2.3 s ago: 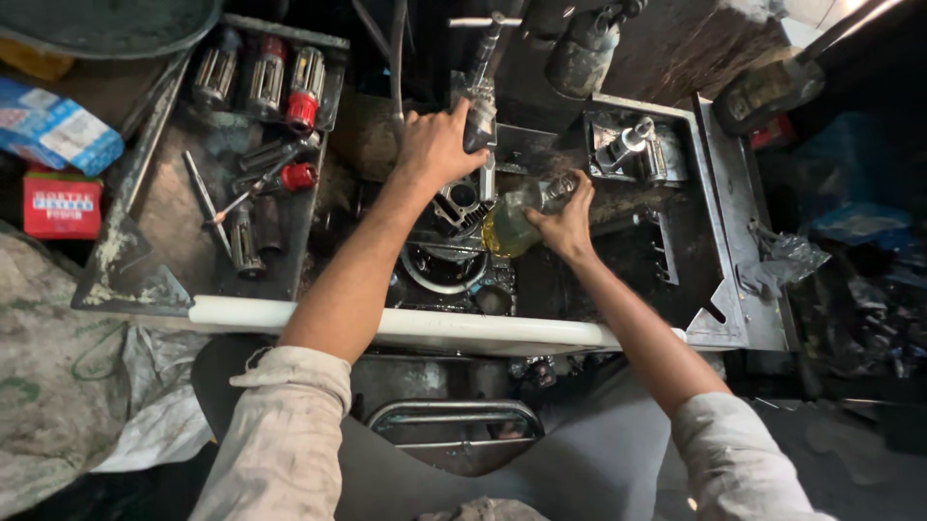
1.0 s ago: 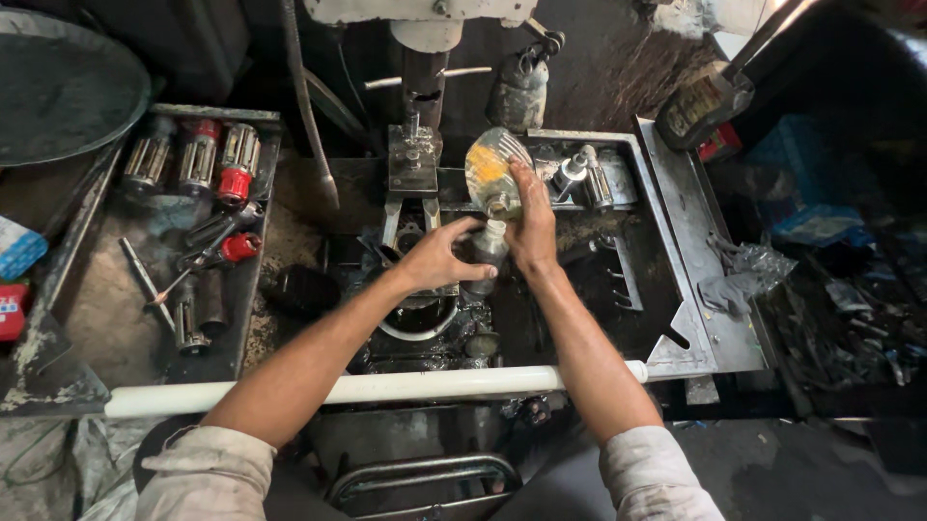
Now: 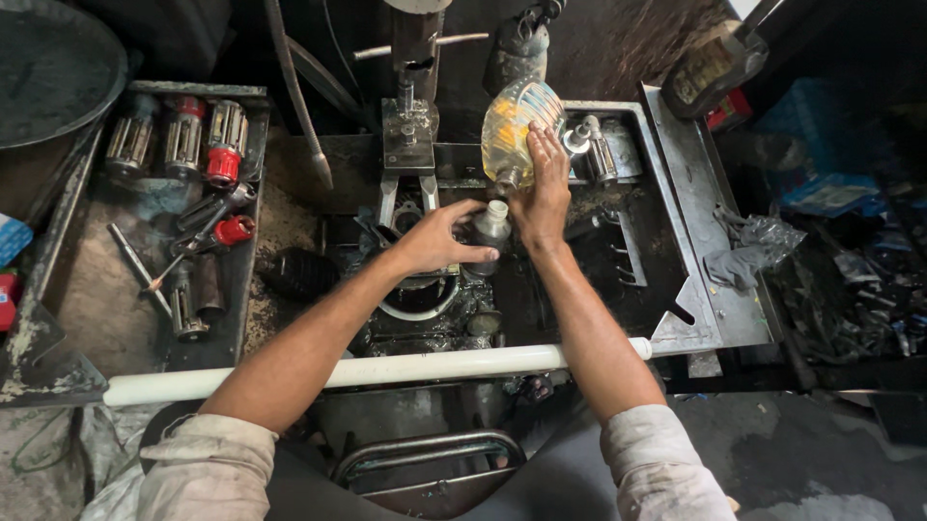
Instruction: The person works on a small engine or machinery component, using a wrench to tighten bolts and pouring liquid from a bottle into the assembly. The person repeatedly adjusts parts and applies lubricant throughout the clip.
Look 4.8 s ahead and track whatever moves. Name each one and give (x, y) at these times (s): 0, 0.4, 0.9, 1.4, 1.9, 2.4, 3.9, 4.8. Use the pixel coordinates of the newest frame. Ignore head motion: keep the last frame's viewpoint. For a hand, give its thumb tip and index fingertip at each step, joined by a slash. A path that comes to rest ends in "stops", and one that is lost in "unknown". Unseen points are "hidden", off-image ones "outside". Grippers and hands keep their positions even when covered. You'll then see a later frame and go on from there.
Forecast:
clear plastic oil bottle: (517, 133) (519, 131) (519, 132) (521, 132) (526, 131) (530, 127) (535, 123) (540, 123)
left hand: (494, 261)/(484, 205) (494, 259)/(481, 205) (493, 260)/(481, 204) (494, 262)/(480, 205) (494, 263)/(483, 211) (493, 268)/(486, 215) (496, 272)/(489, 218) (493, 282)/(488, 229)
right hand: (510, 180)/(530, 131) (512, 183)/(528, 134) (511, 180)/(527, 134) (516, 179)/(524, 136) (524, 179)/(528, 135) (539, 180)/(531, 133) stops

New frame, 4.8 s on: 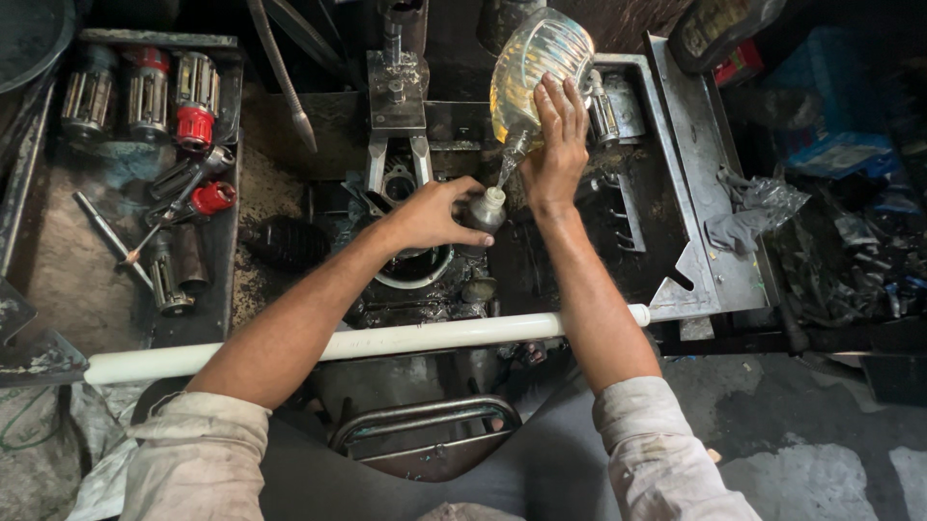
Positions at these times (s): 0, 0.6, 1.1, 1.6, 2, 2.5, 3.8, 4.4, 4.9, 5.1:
clear plastic oil bottle: (539, 72) (539, 69) (540, 75) (542, 75) (543, 76) (544, 70) (522, 95) (503, 180) (502, 180) (497, 172)
dark squeeze bottle: (484, 216) (480, 219) (480, 224) (482, 223) (483, 224) (482, 220) (471, 189) (391, 130) (401, 140) (405, 148)
left hand: (488, 245)/(483, 190) (485, 249)/(480, 199) (485, 253)/(479, 199) (486, 256)/(480, 201) (486, 256)/(480, 201) (485, 253)/(479, 196) (481, 222)/(467, 159) (411, 148)/(377, 98) (420, 159)/(402, 115) (422, 168)/(406, 122)
right hand: (540, 133)/(537, 87) (537, 132)/(536, 86) (540, 135)/(538, 88) (535, 133)/(538, 89) (542, 140)/(540, 91) (535, 134)/(540, 87) (516, 135)/(541, 86) (505, 161)/(531, 142) (495, 183)/(510, 183) (485, 175)/(512, 174)

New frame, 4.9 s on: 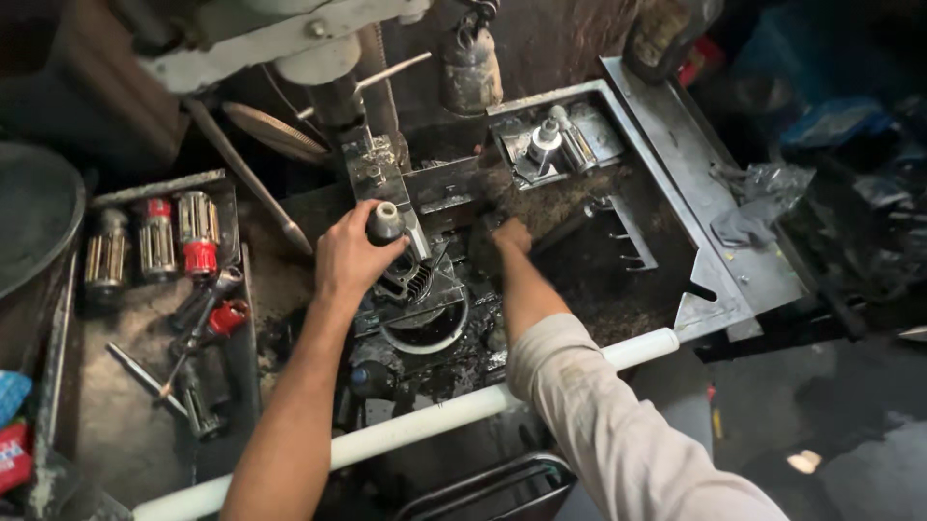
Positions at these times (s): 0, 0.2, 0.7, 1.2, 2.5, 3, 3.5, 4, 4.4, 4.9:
clear plastic oil bottle: (492, 232) (487, 224) (489, 225) (470, 247) (470, 247) hidden hidden hidden hidden hidden
dark squeeze bottle: (384, 226) (390, 231) (392, 228) (390, 221) (412, 239) (414, 238) (419, 239) (412, 247) stops
pointed nozzle cap: (549, 127) (549, 127) (549, 127) hidden (428, 223) (430, 229) (441, 221) hidden hidden hidden
left hand: (406, 238)/(380, 203) (410, 245)/(385, 207) (413, 241)/(388, 203) (411, 234)/(384, 199) (426, 257)/(410, 217) (425, 259)/(411, 219) (430, 264)/(423, 218) (418, 274)/(415, 221) (417, 267)/(404, 202) (421, 271)/(409, 202)
right hand: (491, 230)/(506, 225) (479, 225)/(506, 215) (480, 242)/(502, 223) (533, 130)/(540, 99) (419, 228)/(432, 216) (438, 241)/(412, 221) (451, 234)/(422, 219) (423, 240)/(438, 231) (418, 232)/(449, 237) (417, 238)/(440, 231)

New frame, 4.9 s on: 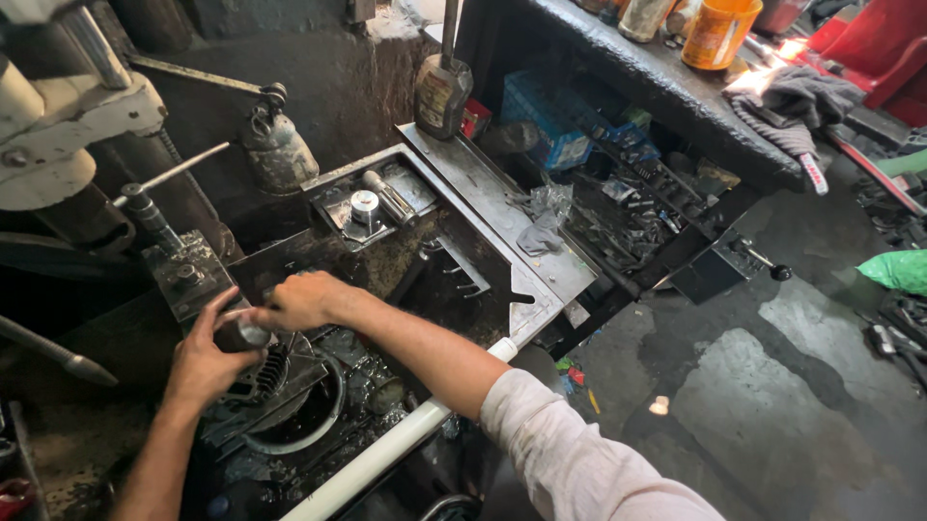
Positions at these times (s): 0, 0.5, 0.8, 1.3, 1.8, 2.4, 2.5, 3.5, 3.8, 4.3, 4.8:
dark squeeze bottle: (242, 333) (246, 330) (247, 332) (246, 333) (246, 327) (250, 329) (252, 334) (226, 322) (129, 347) (66, 364) (35, 365)
pointed nozzle cap: hidden hidden hidden hidden hidden hidden hidden (257, 298) (204, 337) (149, 377) (116, 367)
left hand: (265, 360)/(234, 291) (271, 353)/(239, 291) (271, 355)/(243, 292) (269, 358)/(241, 296) (276, 343)/(232, 293) (283, 348)/(229, 290) (290, 350)/(239, 291) (243, 306)/(217, 295) (38, 358)/(101, 323) outside outside
right hand: (250, 327)/(280, 312) (248, 328)/(272, 301) (253, 329)/(274, 306) (249, 321)/(276, 312) (248, 317)/(281, 305) (240, 312)/(266, 307) (235, 319)/(256, 308) (255, 264)/(282, 292) (194, 331)/(198, 321) (256, 368)/(251, 341) (254, 400)/(250, 371)

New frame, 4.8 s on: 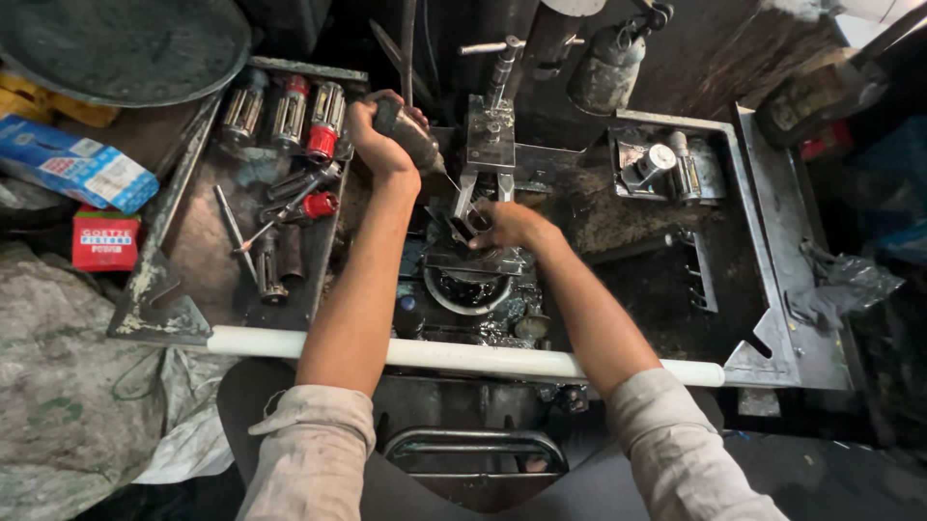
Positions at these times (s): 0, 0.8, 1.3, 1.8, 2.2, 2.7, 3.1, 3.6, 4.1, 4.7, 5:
dark squeeze bottle: (406, 133) (498, 181) (507, 201) (396, 140) (388, 142) (389, 144) (419, 155) (421, 157) (405, 146) (417, 144) (386, 137)
pointed nozzle cap: (437, 166) hidden hidden (439, 167) (438, 165) (445, 150) (467, 160) (474, 164) (459, 157) (460, 164) (445, 155)
small silver piston: (653, 162) (653, 162) (653, 162) (653, 162) (654, 159) (511, 187) stops
left hand: (365, 99)/(394, 93) (499, 162)/(520, 170) (502, 182)/(529, 186) (351, 113)/(384, 107) (345, 119)/(372, 113) (332, 120)/(367, 107) (371, 129)/(404, 123) (378, 132)/(408, 124) (355, 121)/(384, 109) (369, 114)/(400, 103) (336, 112)/(366, 100)
right hand: (472, 254)/(476, 233) (534, 211)/(547, 204) (545, 230)/(545, 227) (468, 221)/(478, 216) (633, 160)/(678, 136) (501, 209)/(502, 169) (497, 207)/(505, 170) (502, 207)/(507, 167) (494, 207)/(501, 176) (501, 205)/(510, 172) (498, 204)/(494, 191)

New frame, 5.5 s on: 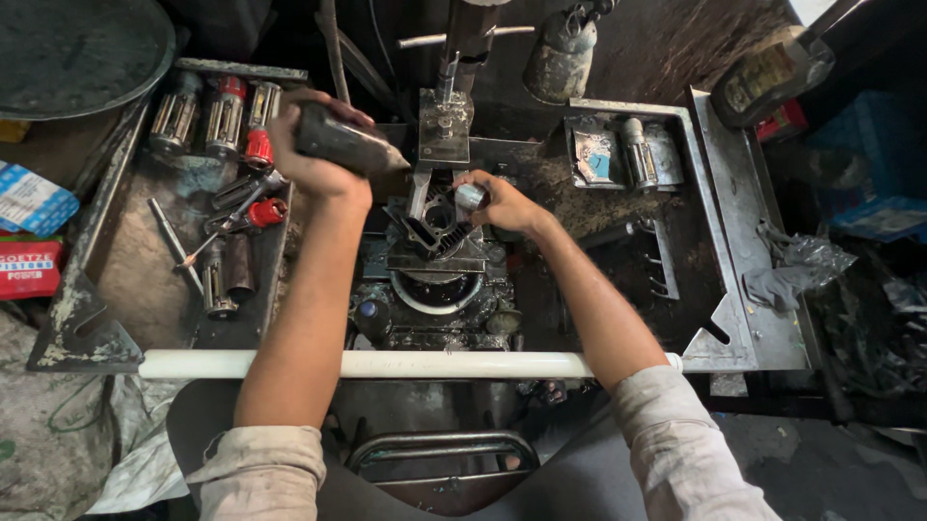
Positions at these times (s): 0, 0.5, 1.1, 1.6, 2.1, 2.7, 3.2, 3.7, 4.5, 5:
dark squeeze bottle: (345, 142) (367, 162) (353, 148) (354, 155) (366, 164) (347, 147) (398, 149) (396, 142) (437, 166) (360, 145)
pointed nozzle cap: (398, 162) (419, 169) (411, 165) (409, 162) (422, 168) (408, 158) hidden hidden hidden hidden
small silver piston: (469, 197) (469, 193) (471, 185) (473, 200) (475, 199) (470, 185) (467, 182) (439, 207) (551, 149) (636, 106)
left hand: (289, 111)/(322, 99) (323, 132)/(355, 126) (299, 115)/(330, 104) (307, 134)/(342, 129) (322, 137)/(352, 132) (287, 120)/(323, 109) (414, 134)/(419, 142) (414, 133)/(408, 138) (453, 152)/(454, 153) (381, 144)/(368, 137)
right hand: (472, 223)/(454, 185) (456, 197)/(465, 189) (462, 186)/(462, 186) (458, 206)/(459, 188) (470, 180)/(460, 184) (454, 203)/(454, 175) (464, 187)/(464, 184) (443, 225)/(441, 221) (462, 161)/(434, 186) (604, 114)/(656, 87)

